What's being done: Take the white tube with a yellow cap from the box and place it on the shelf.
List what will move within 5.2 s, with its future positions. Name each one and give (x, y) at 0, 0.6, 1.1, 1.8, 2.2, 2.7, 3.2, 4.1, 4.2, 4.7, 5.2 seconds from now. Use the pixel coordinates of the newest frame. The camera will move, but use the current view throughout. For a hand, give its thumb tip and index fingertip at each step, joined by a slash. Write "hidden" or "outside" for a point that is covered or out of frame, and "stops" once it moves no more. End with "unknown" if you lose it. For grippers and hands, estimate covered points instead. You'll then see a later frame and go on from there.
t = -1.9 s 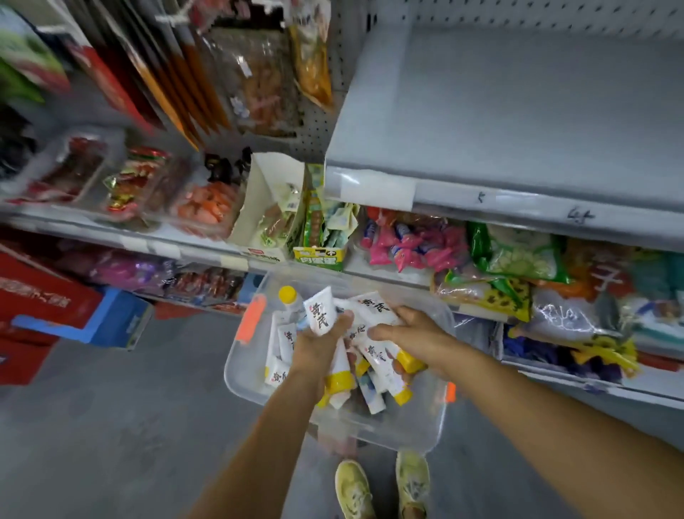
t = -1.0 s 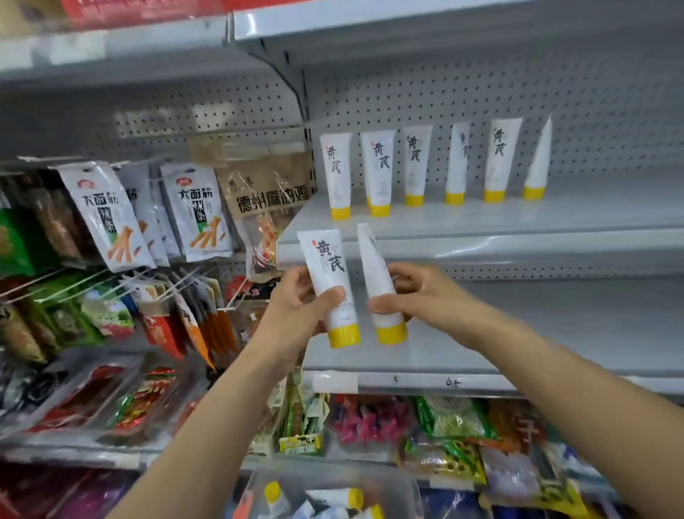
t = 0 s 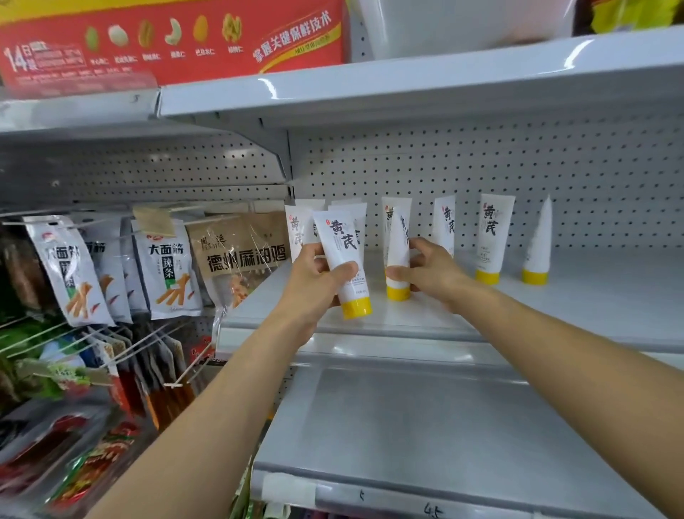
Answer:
white tube with yellow cap: (344, 262) (396, 259) (467, 236) (455, 248) stops
left hand: (353, 265)/(338, 247) (406, 271)/(390, 245) (389, 269)/(377, 251) (388, 285)/(376, 272) (356, 317)/(348, 288) outside/(237, 510) outside outside outside outside (235, 511)/outside
right hand: (385, 273)/(395, 248) (410, 288)/(399, 268) (451, 263)/(459, 244) (446, 277)/(464, 260) (459, 296)/(464, 280) outside outside outside outside outside outside

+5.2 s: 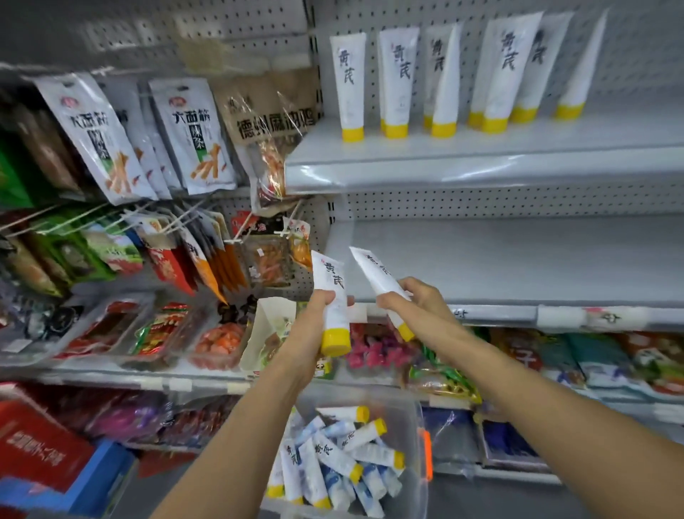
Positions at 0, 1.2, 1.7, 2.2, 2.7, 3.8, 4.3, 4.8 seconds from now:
white tube with yellow cap: (332, 303) (502, 70) (514, 73) (597, 61) (630, 59) (610, 76) stops
white tube with yellow cap: (383, 291) (558, 72) (552, 80) stops
left hand: (332, 292)/(353, 300) (510, 73)/(493, 66) (522, 78)/(511, 70) (588, 69)/(582, 63) (544, 101)/(529, 83) (510, 153)/(506, 135) (361, 322)/(358, 315) (310, 459)/(301, 468)
right hand: (377, 300)/(382, 297) (539, 95)/(560, 75) (571, 83)/(583, 67) (588, 99)/(583, 86) (602, 94)/(623, 70) (580, 152)/(584, 123) (398, 323)/(399, 316) (345, 445)/(348, 439)

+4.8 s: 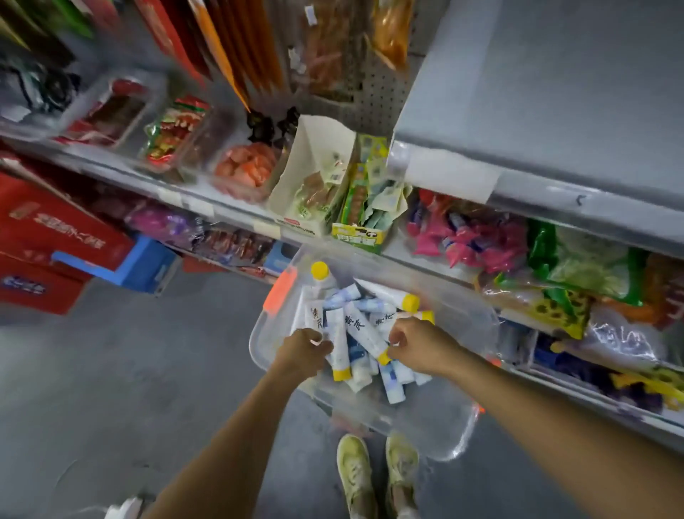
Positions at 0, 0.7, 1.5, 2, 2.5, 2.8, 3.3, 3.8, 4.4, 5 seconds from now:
white tube with yellow cap: (338, 342) (342, 338) (341, 233) hidden hidden hidden hidden hidden hidden hidden
white tube with yellow cap: (366, 333) (364, 342) (459, 223) hidden hidden hidden hidden hidden hidden hidden
left hand: (338, 350)/(325, 351) (348, 327)/(345, 339) (348, 242)/(374, 218) unknown
right hand: (386, 352)/(391, 344) (352, 348)/(362, 348) (458, 271)/(453, 223) unknown

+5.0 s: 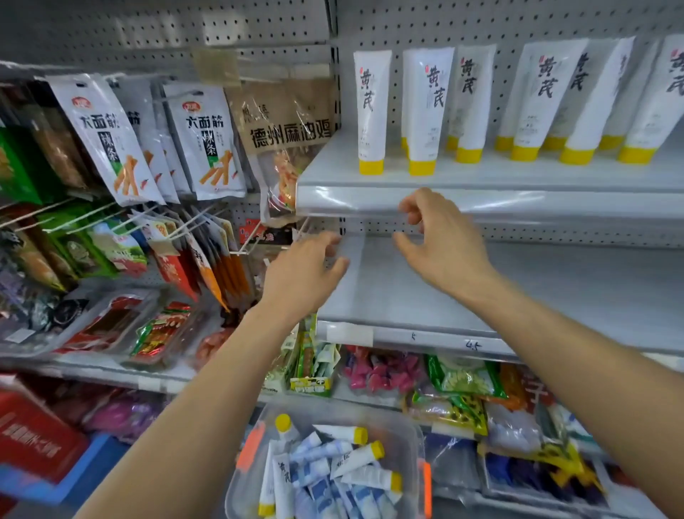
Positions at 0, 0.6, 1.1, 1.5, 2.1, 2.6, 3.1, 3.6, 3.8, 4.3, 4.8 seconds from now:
white tube with yellow cap: (283, 487) (283, 487) (283, 487) (300, 485) (315, 413) (354, 334) (427, 195) (449, 166) (457, 167) (517, 141) (575, 101)
white tube with yellow cap: (341, 433) (341, 433) (341, 433) (332, 448) (337, 399) (394, 328) (524, 107) (498, 112) (502, 111) (567, 88) (567, 88)
left hand: (349, 253)/(342, 231) (300, 449)/(287, 450) (292, 493)/(266, 494) (309, 492)/(299, 494) (323, 414)/(323, 403) (358, 337)/(364, 322) (434, 201)/(430, 182) (458, 170)/(447, 152) (466, 170)/(454, 155) (536, 144)/(490, 140) (519, 174)/(504, 161)
right hand: (400, 231)/(403, 208) (350, 433)/(352, 422) (357, 460)/(356, 456) (341, 467)/(351, 444) (337, 406)/(341, 415) (392, 366)/(385, 345) (493, 155)/(492, 139) (474, 153)/(475, 135) (476, 156)/(476, 140) (510, 191)/(507, 184) (548, 148)/(560, 130)

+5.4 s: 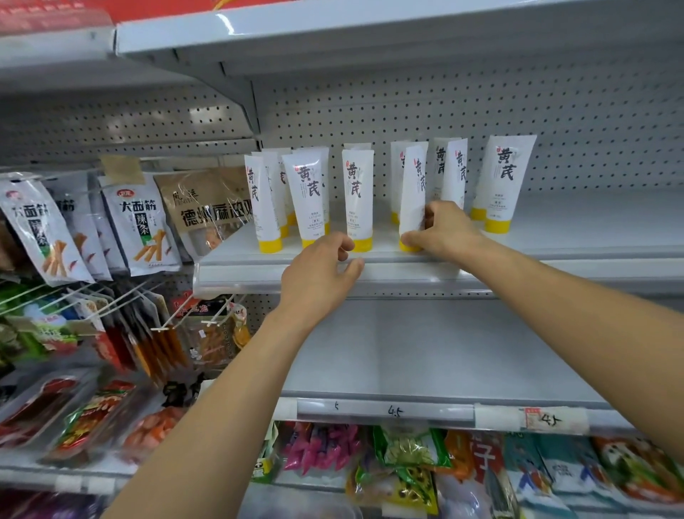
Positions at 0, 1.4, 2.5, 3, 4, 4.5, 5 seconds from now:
white tube with yellow cap: outside outside outside (226, 484) (390, 252) (412, 229) (439, 226)
white tube with yellow cap: outside outside outside (257, 488) (470, 190) (463, 193) (463, 196)
left hand: (360, 257)/(354, 244) outside outside (250, 466)/(246, 456) (413, 254)/(386, 237) (441, 231)/(400, 218) (483, 230)/(429, 220)
right hand: (404, 238)/(416, 227) outside outside outside/(268, 503) (456, 229)/(466, 213) (454, 224)/(465, 210) (483, 263)/(471, 247)

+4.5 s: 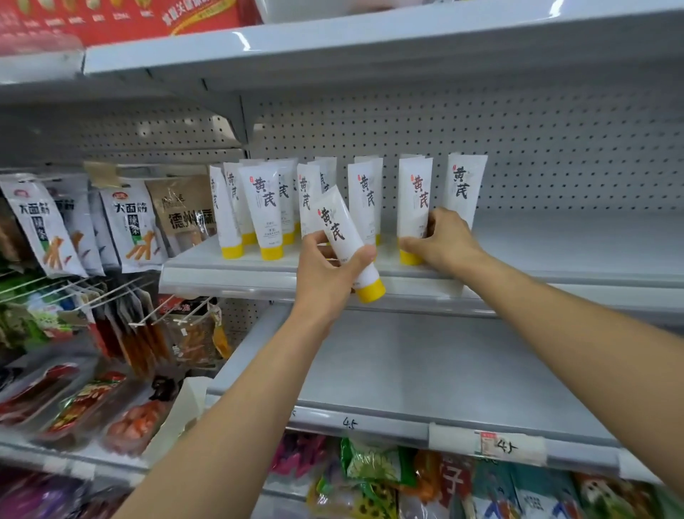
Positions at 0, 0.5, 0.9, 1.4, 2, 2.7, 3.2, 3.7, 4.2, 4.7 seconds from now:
white tube with yellow cap: (348, 243) (372, 242) (439, 209) (477, 211) (473, 223) (473, 223) hidden hidden hidden hidden
left hand: (373, 246)/(338, 232) (413, 248)/(367, 235) (445, 229)/(414, 214) (423, 255)/(408, 236) (409, 273)/(401, 255) (243, 409)/(244, 393) outside outside outside outside
right hand: (400, 240)/(414, 227) (412, 280)/(403, 264) (443, 253)/(449, 242) (465, 245)/(471, 228) (472, 254)/(489, 226) (288, 407)/(296, 379) outside (164, 517)/outside outside outside

